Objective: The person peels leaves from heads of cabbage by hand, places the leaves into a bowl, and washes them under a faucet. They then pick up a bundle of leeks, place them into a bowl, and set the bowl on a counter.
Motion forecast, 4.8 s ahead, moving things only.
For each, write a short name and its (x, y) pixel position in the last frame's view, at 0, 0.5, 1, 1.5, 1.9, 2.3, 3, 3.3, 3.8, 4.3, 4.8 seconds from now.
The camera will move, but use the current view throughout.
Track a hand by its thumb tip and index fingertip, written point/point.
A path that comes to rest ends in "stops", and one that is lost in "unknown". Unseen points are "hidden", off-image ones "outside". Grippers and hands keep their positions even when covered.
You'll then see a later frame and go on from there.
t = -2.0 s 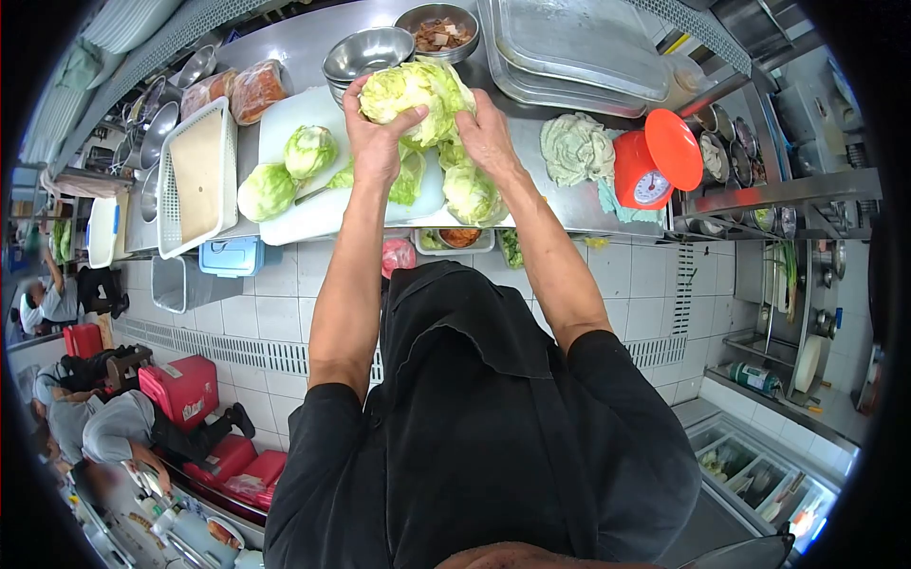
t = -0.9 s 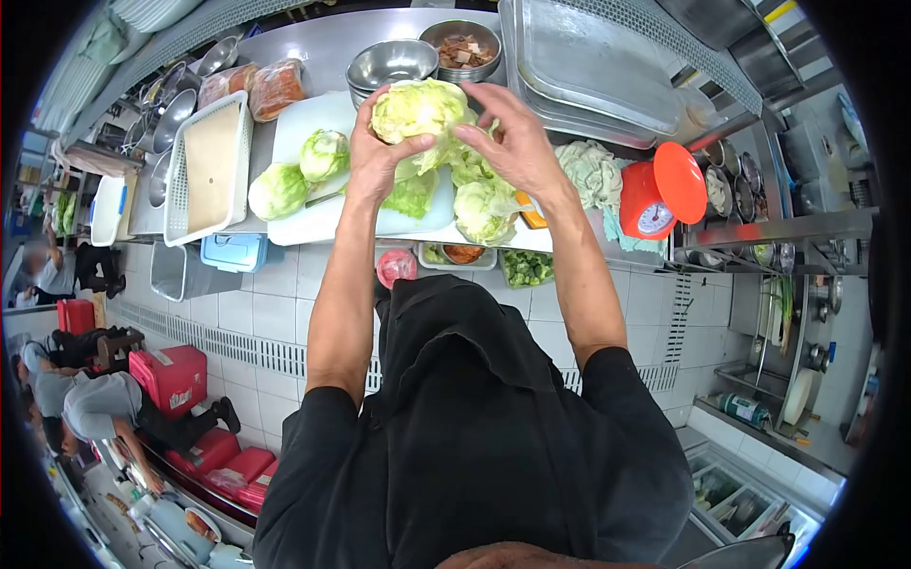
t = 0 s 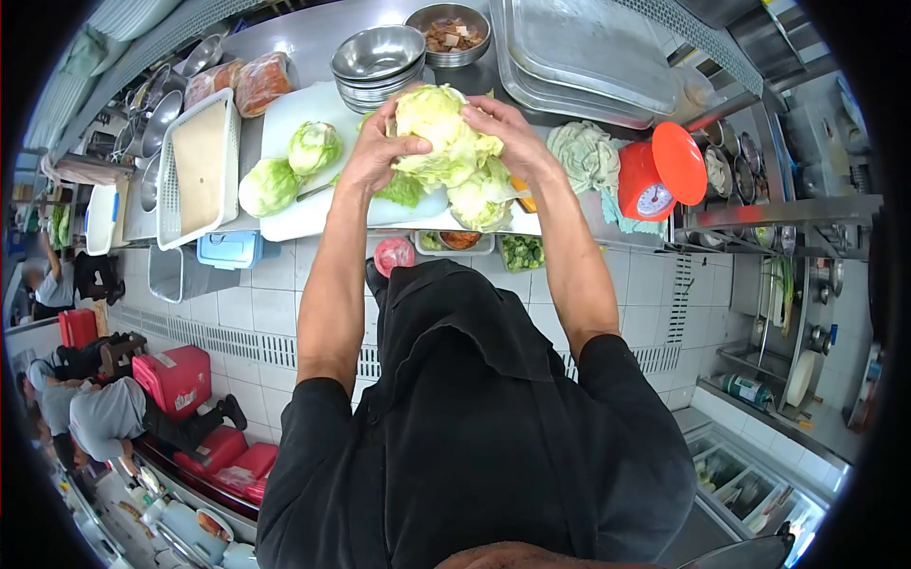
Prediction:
pale yellow-green cabbage head: (434, 131) (433, 102) (443, 107) (450, 97) (421, 95) (405, 92) (419, 100) (429, 100) (423, 100) (416, 117) (416, 110)
left hand: (431, 143)/(417, 89) (463, 134)/(406, 78) (465, 155)/(431, 72) (467, 139)/(436, 63) (449, 116)/(403, 70) (416, 100)/(374, 71) (405, 80)/(406, 77) (417, 87)/(409, 80) (393, 79)/(402, 76) (379, 92)/(410, 93) (411, 100)/(401, 78)
right hand: (472, 98)/(459, 107) (456, 106)/(462, 96) (465, 118)/(461, 102) (469, 109)/(464, 93) (476, 102)/(480, 100) (494, 112)/(503, 101) (492, 113)/(508, 90) (450, 124)/(470, 98) (462, 134)/(455, 99) (498, 116)/(493, 97) (462, 118)/(457, 97)

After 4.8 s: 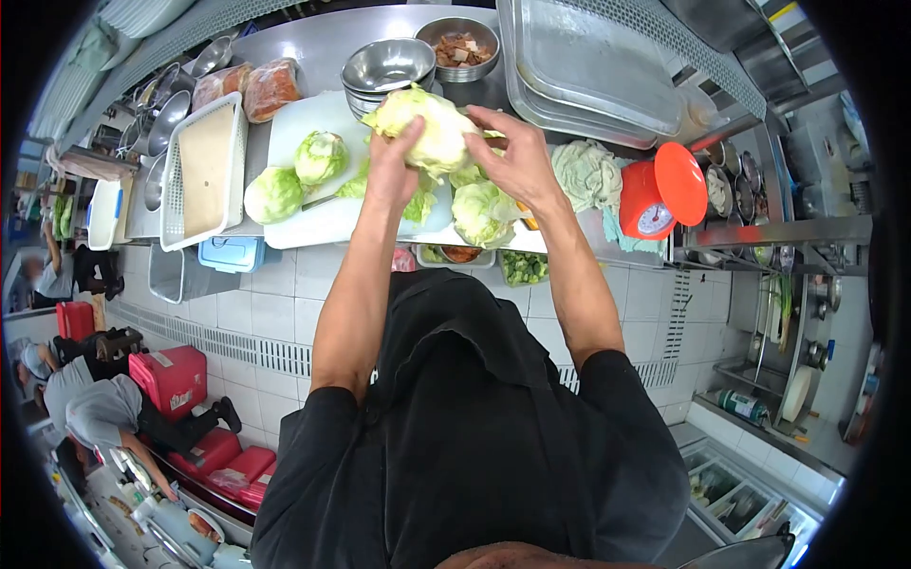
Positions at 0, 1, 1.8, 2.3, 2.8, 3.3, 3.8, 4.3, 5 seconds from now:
pale yellow-green cabbage head: (427, 129) (459, 125) (448, 148) (367, 132) (261, 112) (282, 125) (266, 133) stops
pale green cabbage head: (484, 213) (484, 213) (484, 213) (484, 213) (476, 209) (517, 191) (474, 180) (418, 158) (423, 179)
left hand: (421, 117)/(411, 93) (470, 164)/(419, 91) (438, 153)/(433, 118) (348, 140)/(344, 115) (240, 110)/(247, 110) (262, 116)/(273, 131) (403, 191)/(388, 135) (398, 139)/(422, 136) (422, 180)/(415, 148)
right hand: (470, 137)/(467, 116) (487, 132)/(490, 97) (482, 117)/(477, 102) (530, 140)/(540, 124) (480, 240)/(488, 184) (555, 208)/(535, 173) (496, 194)/(504, 167) (508, 159)/(519, 151) (467, 145)/(470, 138)

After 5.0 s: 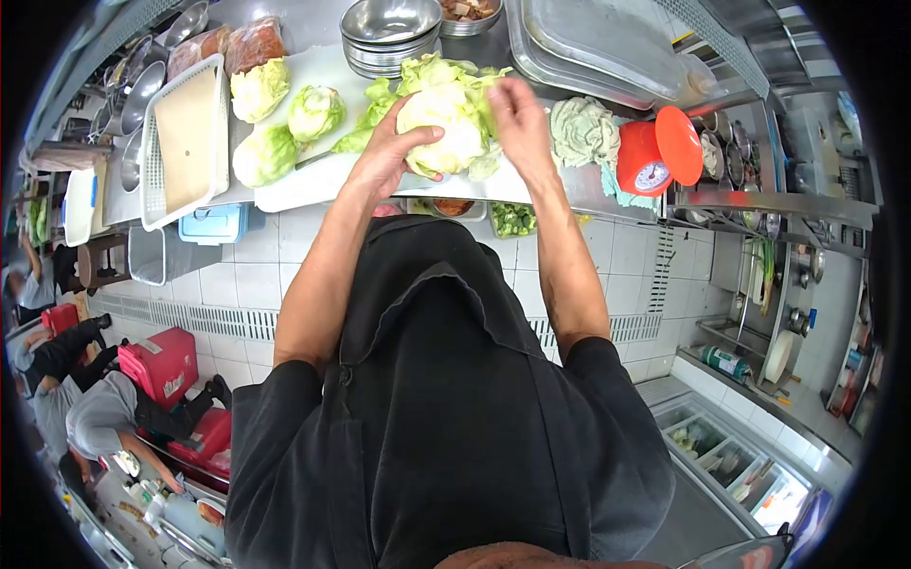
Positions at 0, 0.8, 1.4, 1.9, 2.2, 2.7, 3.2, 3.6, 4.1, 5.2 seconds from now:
pale green cabbage head: (441, 129) (428, 200) (404, 175) (404, 138) (405, 143) (402, 134) (326, 105) (298, 65) stops
bunch of loose cabbage leaves: (437, 85) (437, 85) (437, 85) (437, 85) (437, 85) (437, 85) (437, 85) (437, 85) (437, 85) (508, 98)
left hand: (440, 131)/(425, 99) (406, 199)/(409, 172) (377, 170)/(409, 158) (364, 139)/(401, 122) (390, 147)/(403, 127) (396, 156)/(378, 117) (293, 106)/(307, 92) (293, 58)/(275, 60) (393, 119)/(361, 89) (511, 176)/(517, 147)
right hand: (484, 97)/(485, 90) (462, 171)/(450, 174) (439, 152)/(439, 134) (450, 145)/(454, 133) (450, 126)/(453, 110) (476, 114)/(471, 113) (476, 138)/(479, 130) (511, 111)/(542, 98) (515, 162)/(537, 136) (490, 102)/(529, 83)

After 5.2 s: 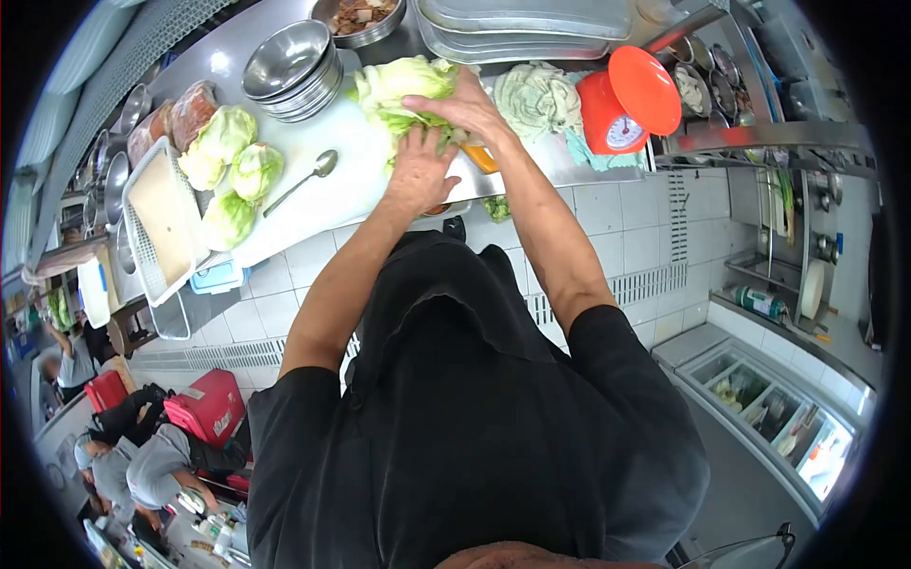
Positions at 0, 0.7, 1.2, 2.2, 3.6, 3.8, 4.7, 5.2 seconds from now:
bunch of loose cabbage leaves: (416, 102) (407, 114) (390, 115) (394, 146) (370, 80) (357, 84) (342, 116) (304, 166)
orange-handled knife: (475, 152) (475, 152) (475, 152) (475, 152) (458, 118) (471, 111) hidden hidden
left hand: (455, 177)/(453, 145) (402, 100)/(368, 97) (377, 98)/(359, 86) (422, 120)/(398, 104) (365, 40)/(359, 35) (345, 45)/(344, 43) (340, 96)/(335, 86) (309, 156)/(297, 136)
right hand: (407, 108)/(453, 69) (406, 108)/(418, 88) (444, 111)/(458, 87) (432, 65)/(422, 67) (485, 154)/(492, 130) (475, 148)/(486, 118) (425, 82)/(433, 73) (385, 66)/(393, 54)

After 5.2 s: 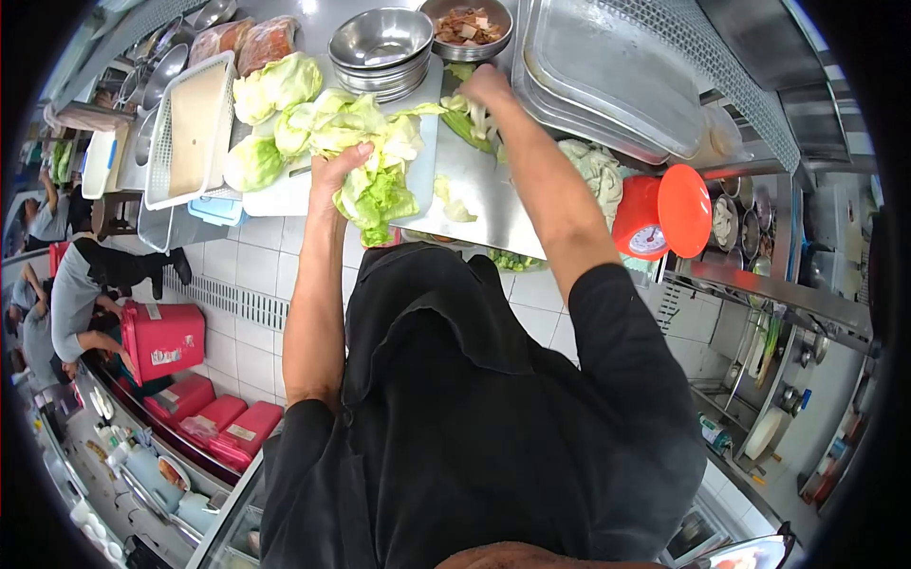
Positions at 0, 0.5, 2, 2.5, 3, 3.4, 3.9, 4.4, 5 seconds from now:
bunch of loose cabbage leaves: (364, 156) (385, 144) (308, 208) (290, 262) (279, 268) (325, 238) (301, 219) (294, 217) (261, 229)
metal spoon: (300, 171) (300, 171) (300, 171) (300, 171) (300, 171) (300, 171) (300, 171) (300, 171) (338, 159)
left hand: (367, 146)/(362, 119) (360, 127)/(384, 108) (289, 200)/(318, 180) (259, 255)/(287, 218) (249, 265)/(275, 234) (292, 230)/(333, 200) (281, 212)/(312, 190) (269, 201)/(301, 186) (265, 216)/(285, 198)
right hand: (465, 89)/(477, 81) (456, 96)/(466, 88) (549, 199)/(547, 183) (502, 124)/(500, 115) (458, 195)/(463, 174) (473, 166)/(476, 170) (322, 202)/(327, 195) (302, 191)/(314, 204) (353, 177)/(356, 168)

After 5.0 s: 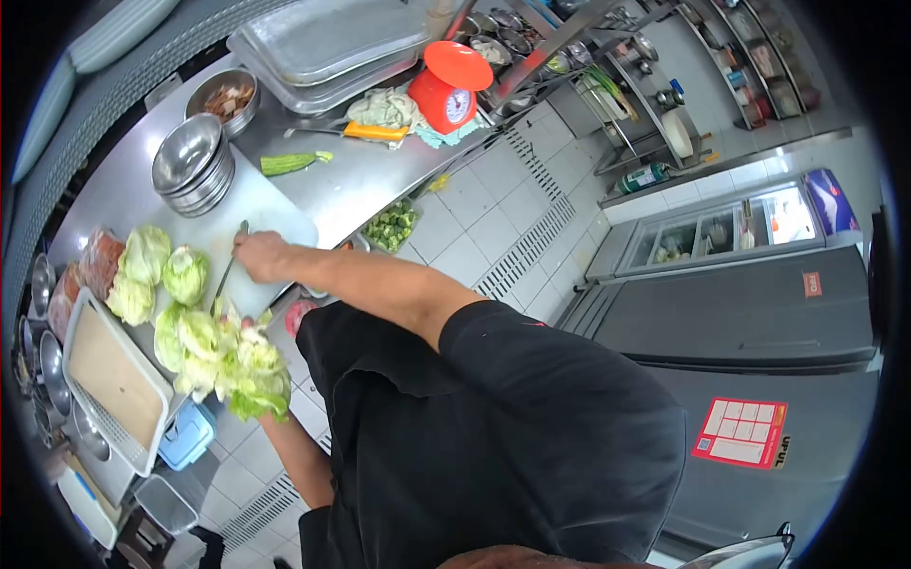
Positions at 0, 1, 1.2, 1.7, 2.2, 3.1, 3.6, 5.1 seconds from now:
bunch of loose cabbage leaves: (232, 364) (293, 340) (380, 317) (502, 345) (603, 350) (579, 386) (504, 477) outside
metal spoon: (229, 266) (549, 159) (577, 166) (597, 177) hidden hidden hidden hidden
left hand: (224, 349)/(225, 325) (299, 304)/(287, 286) (384, 293)/(365, 278) (493, 330)/(469, 318) (589, 346)/(565, 344) (589, 399)/(568, 402) (514, 492)/(485, 487) outside
right hand: (250, 265)/(246, 259) (535, 160)/(533, 160) (571, 162)/(567, 163) (597, 175)/(595, 176) (585, 45)/(580, 44) (570, 38)/(566, 39) (537, 173)/(537, 176) (164, 493)/(173, 475)

